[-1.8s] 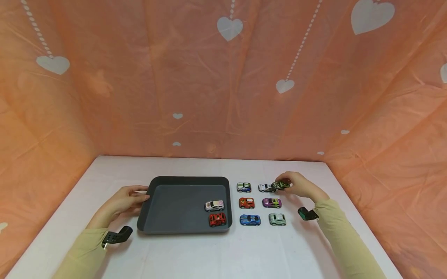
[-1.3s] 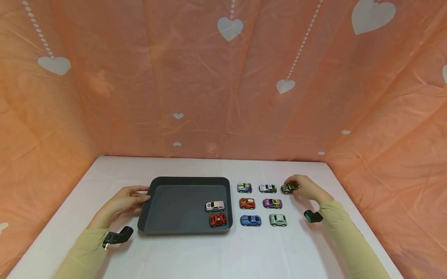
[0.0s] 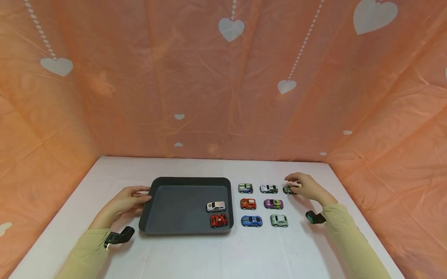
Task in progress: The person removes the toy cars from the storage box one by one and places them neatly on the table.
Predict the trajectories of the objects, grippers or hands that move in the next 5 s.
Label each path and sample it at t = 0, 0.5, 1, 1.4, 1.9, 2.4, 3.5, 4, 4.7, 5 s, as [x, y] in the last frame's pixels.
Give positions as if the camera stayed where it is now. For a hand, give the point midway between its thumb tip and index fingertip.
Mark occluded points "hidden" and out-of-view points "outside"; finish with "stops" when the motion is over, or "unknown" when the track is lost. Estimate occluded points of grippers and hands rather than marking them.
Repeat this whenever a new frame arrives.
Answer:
right hand: [285, 184] [261, 179] [233, 187] [220, 194] [213, 200] [210, 203] stops

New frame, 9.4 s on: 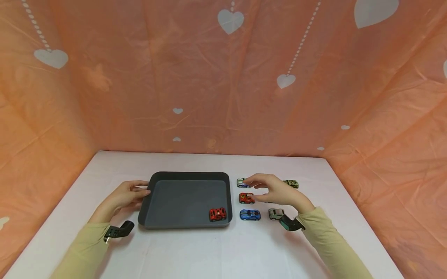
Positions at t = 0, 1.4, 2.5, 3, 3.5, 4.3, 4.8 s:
red and black toy car: [217, 214] [217, 214] [217, 212] [216, 211] [223, 204] [270, 200] [292, 203]
right hand: [246, 191] [211, 212] [212, 215] [212, 213] [218, 206] [264, 202] [286, 205]

